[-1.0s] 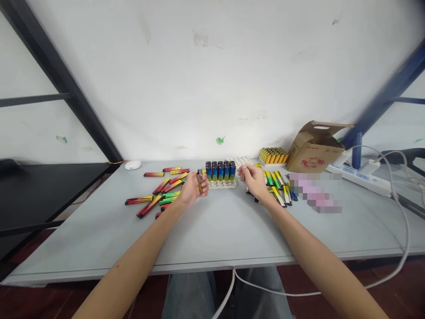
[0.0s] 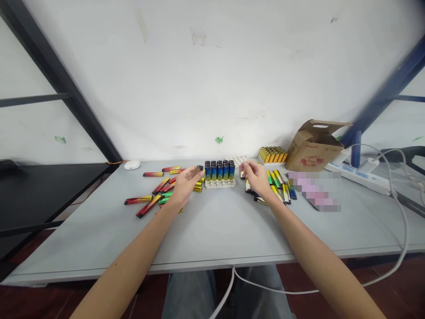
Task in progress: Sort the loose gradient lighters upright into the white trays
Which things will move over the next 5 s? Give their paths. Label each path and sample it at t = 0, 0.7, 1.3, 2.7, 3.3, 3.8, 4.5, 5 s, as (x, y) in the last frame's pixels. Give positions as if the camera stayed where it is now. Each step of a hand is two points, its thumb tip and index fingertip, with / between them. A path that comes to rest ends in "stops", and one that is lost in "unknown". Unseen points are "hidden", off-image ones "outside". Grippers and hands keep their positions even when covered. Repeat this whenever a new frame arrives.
silver-yellow gradient lighter: hidden hidden hidden (243, 172) (243, 172) (241, 175) (247, 170) (225, 185)
left hand: (204, 172)/(200, 168) (207, 176)/(205, 172) (207, 178)/(207, 177) (207, 181)/(211, 169) (202, 177)/(199, 166) (203, 184)/(197, 176) (199, 174)/(201, 174) (224, 194)/(223, 183)
right hand: (243, 163)/(240, 169) (244, 163)/(241, 168) (242, 164)/(239, 169) (260, 159)/(256, 162) (243, 177)/(240, 176) (241, 180)/(239, 175) (253, 159)/(252, 161) (223, 175)/(227, 174)

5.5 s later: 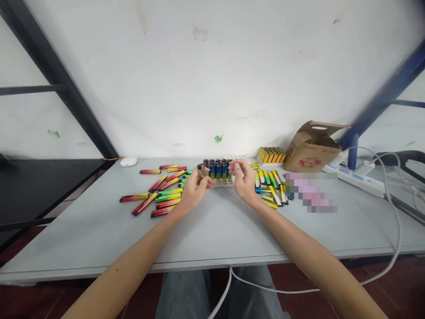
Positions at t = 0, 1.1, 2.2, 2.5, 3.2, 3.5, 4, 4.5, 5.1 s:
silver-yellow gradient lighter: (203, 173) (199, 177) (198, 181) (200, 182) (201, 182) stops
left hand: (208, 178)/(210, 172) (205, 169)/(209, 169) (201, 172)/(201, 178) (201, 171)/(204, 180) (204, 178)/(205, 181) (203, 178)/(204, 181) (201, 173)/(204, 180) (205, 178)/(206, 180) (201, 172)/(209, 177)
right hand: (237, 163)/(230, 164) (243, 173)/(243, 168) stops

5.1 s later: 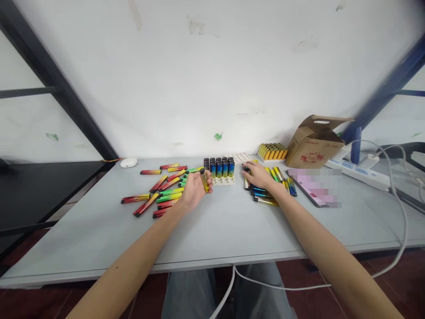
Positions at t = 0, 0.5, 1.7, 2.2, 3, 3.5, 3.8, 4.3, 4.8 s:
silver-yellow gradient lighter: (205, 181) (211, 177) (212, 175) (214, 173) stops
silver-yellow gradient lighter: hidden hidden (254, 176) (254, 176) (248, 178) (246, 175) (240, 170) (216, 174) (202, 175)
left hand: (201, 172)/(209, 176) (218, 176)/(218, 176) (204, 177)/(206, 169) (203, 178)/(202, 167) (202, 177)/(202, 168) (201, 175)/(203, 168) (214, 184)/(216, 184) (216, 177)/(222, 175) (200, 168)/(209, 171)
right hand: (243, 172)/(242, 168) (237, 161)/(232, 160) (218, 176)/(218, 173) (222, 176)/(215, 166) (246, 184)/(244, 174) (245, 174)/(245, 160) (244, 167)/(246, 164) (222, 179)/(226, 175) (251, 155)/(241, 157)

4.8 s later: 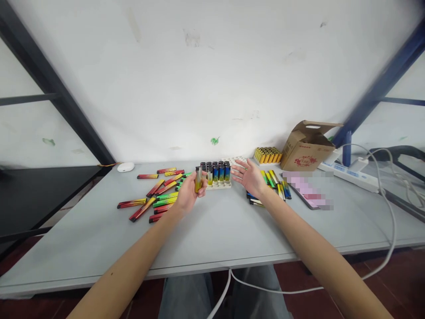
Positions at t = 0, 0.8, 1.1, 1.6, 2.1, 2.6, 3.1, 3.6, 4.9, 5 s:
silver-yellow gradient lighter: (198, 179) (198, 185) (199, 186) (202, 186) (208, 185) (211, 189) (225, 174) (219, 176) (215, 176) (215, 176)
left hand: (197, 172)/(205, 175) (198, 177)/(199, 182) (198, 178)/(200, 183) (200, 175)/(203, 183) (214, 180)/(216, 185) (218, 190)/(220, 194) (205, 173)/(209, 179) (200, 171)/(204, 180) stops
right hand: (246, 159)/(237, 161) (250, 159)/(239, 160) (250, 158)/(239, 160) (252, 160)/(243, 159) (244, 158)/(236, 159) (216, 184)/(214, 179) (229, 171)/(231, 167) (223, 175)/(223, 173) (244, 170)/(244, 164) (241, 174)/(241, 167)

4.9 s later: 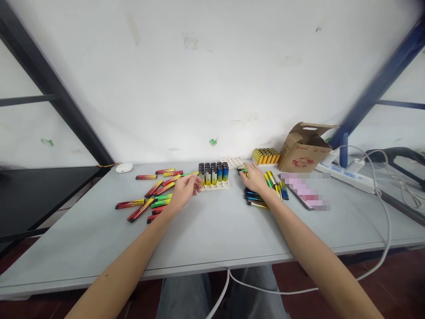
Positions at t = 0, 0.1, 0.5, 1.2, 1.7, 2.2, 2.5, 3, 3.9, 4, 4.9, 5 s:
silver-yellow gradient lighter: hidden hidden (234, 178) (237, 184) (238, 187) (225, 175) (209, 182) (192, 179) (194, 185) (194, 185) (204, 188) (205, 187)
left hand: (199, 173)/(202, 183) (199, 174)/(202, 183) (198, 174)/(202, 183) (198, 173)/(201, 183) (198, 174)/(202, 182) (209, 182)/(211, 178) (212, 185)/(214, 185) (193, 169)/(199, 172) (195, 176)/(197, 182) (195, 176)/(197, 182) (204, 177)/(207, 183) (207, 178)/(207, 184)
right hand: (242, 171)/(242, 165) (240, 175)/(240, 168) (236, 178)/(230, 172) (243, 185)/(235, 184) (245, 186)/(237, 189) (224, 183)/(220, 173) (213, 193)/(212, 173) (244, 160)/(238, 163) (244, 160)/(238, 165) (244, 159)/(238, 165) (257, 155)/(239, 162) (259, 155)/(240, 161)

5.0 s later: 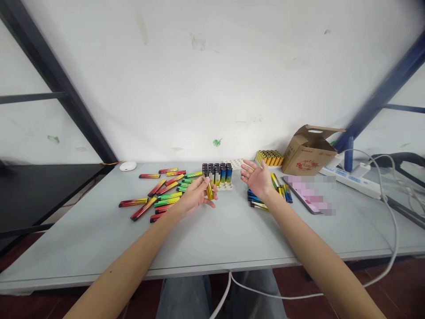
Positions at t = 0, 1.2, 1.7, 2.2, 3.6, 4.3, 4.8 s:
silver-yellow gradient lighter: (209, 188) (221, 184) (226, 177) stops
silver-yellow gradient lighter: hidden (266, 181) (266, 181) (266, 181) (257, 178) (254, 173) (239, 169)
left hand: (211, 178)/(211, 185) (220, 187)/(222, 190) (194, 172)/(198, 174) (182, 170)/(190, 174) (190, 173)/(196, 177) (192, 174)/(196, 179) (207, 188)/(210, 189)
right hand: (263, 157)/(244, 162) (226, 178)/(227, 174) (232, 176)/(231, 173) (230, 179)/(225, 171) (252, 179)/(249, 176) (250, 168)/(254, 172) (242, 171)/(239, 167)

